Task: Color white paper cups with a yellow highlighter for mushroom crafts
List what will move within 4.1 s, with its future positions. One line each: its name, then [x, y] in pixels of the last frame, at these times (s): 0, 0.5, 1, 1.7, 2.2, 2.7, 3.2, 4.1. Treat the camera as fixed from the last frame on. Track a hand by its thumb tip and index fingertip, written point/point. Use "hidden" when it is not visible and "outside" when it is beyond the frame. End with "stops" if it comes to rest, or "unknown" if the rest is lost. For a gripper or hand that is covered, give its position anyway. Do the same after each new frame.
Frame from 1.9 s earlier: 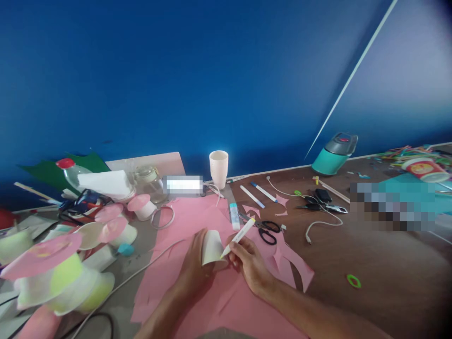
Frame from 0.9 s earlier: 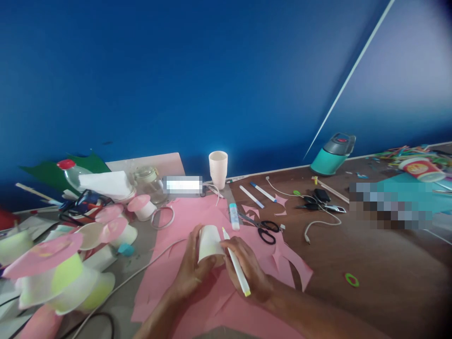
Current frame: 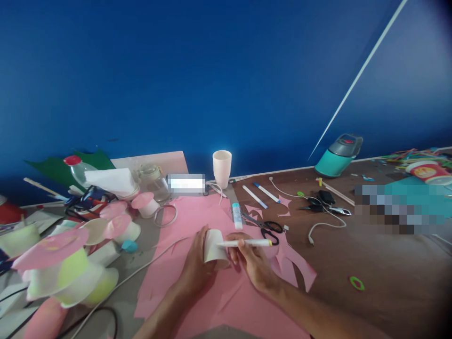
right hand: [239, 240]/[227, 241] [233, 243]/[224, 252] [233, 244]/[225, 252] [233, 239]/[228, 250] [234, 239]/[230, 251] [235, 236]/[231, 250] [235, 235]/[234, 248] [238, 231]/[238, 245]

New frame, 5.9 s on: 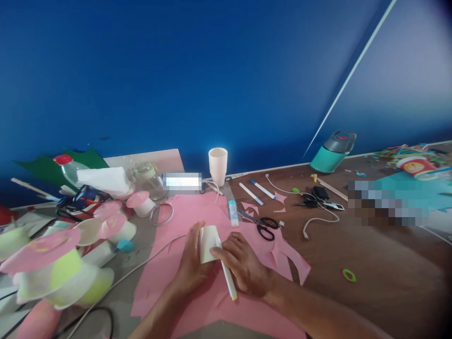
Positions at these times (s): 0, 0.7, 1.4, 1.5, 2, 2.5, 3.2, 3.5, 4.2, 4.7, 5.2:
yellow highlighter with white barrel: [227, 274] [245, 249] [238, 249] [238, 249] [239, 248] [240, 245] [242, 238] stops
right hand: [225, 261]/[208, 251] [233, 247]/[221, 243] [229, 249]/[219, 257] [227, 250]/[219, 257] [230, 244]/[222, 253] [232, 239]/[225, 250] [233, 233]/[228, 245] [232, 236]/[228, 249] [233, 231]/[230, 244] [231, 234]/[228, 245] [232, 235]/[230, 249]

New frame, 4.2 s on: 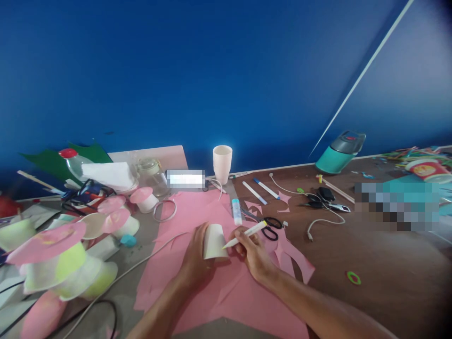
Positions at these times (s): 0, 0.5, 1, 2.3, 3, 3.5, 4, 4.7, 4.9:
yellow highlighter with white barrel: [245, 235] [245, 238] [246, 239] [241, 261] [238, 271] [247, 250] [247, 242] stops
left hand: [217, 251]/[210, 225] [215, 249]/[209, 225] [218, 250]/[210, 225] [211, 243]/[203, 221] [217, 249]/[203, 220] stops
right hand: [236, 230]/[233, 242] [235, 233]/[232, 244] [236, 234]/[234, 247] [227, 258]/[220, 245] [230, 256]/[217, 250] [239, 242]/[223, 249] [238, 234]/[231, 245] [241, 230]/[235, 245] [238, 233]/[234, 247]

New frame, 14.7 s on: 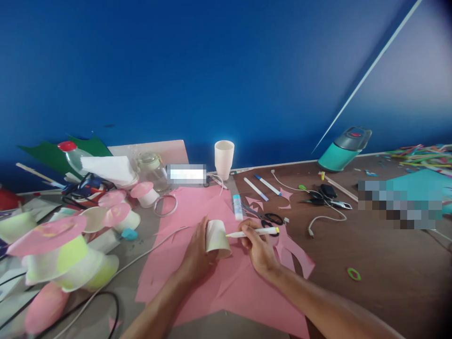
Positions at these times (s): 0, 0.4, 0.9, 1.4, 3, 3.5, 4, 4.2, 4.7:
yellow highlighter with white barrel: [253, 233] [251, 236] [251, 234] [253, 233] [239, 253] [234, 253] [237, 248] stops
right hand: [242, 226]/[242, 237] [240, 228]/[240, 241] [240, 226]/[241, 238] [244, 226]/[240, 232] [228, 253]/[223, 238] [229, 257]/[221, 242] unknown

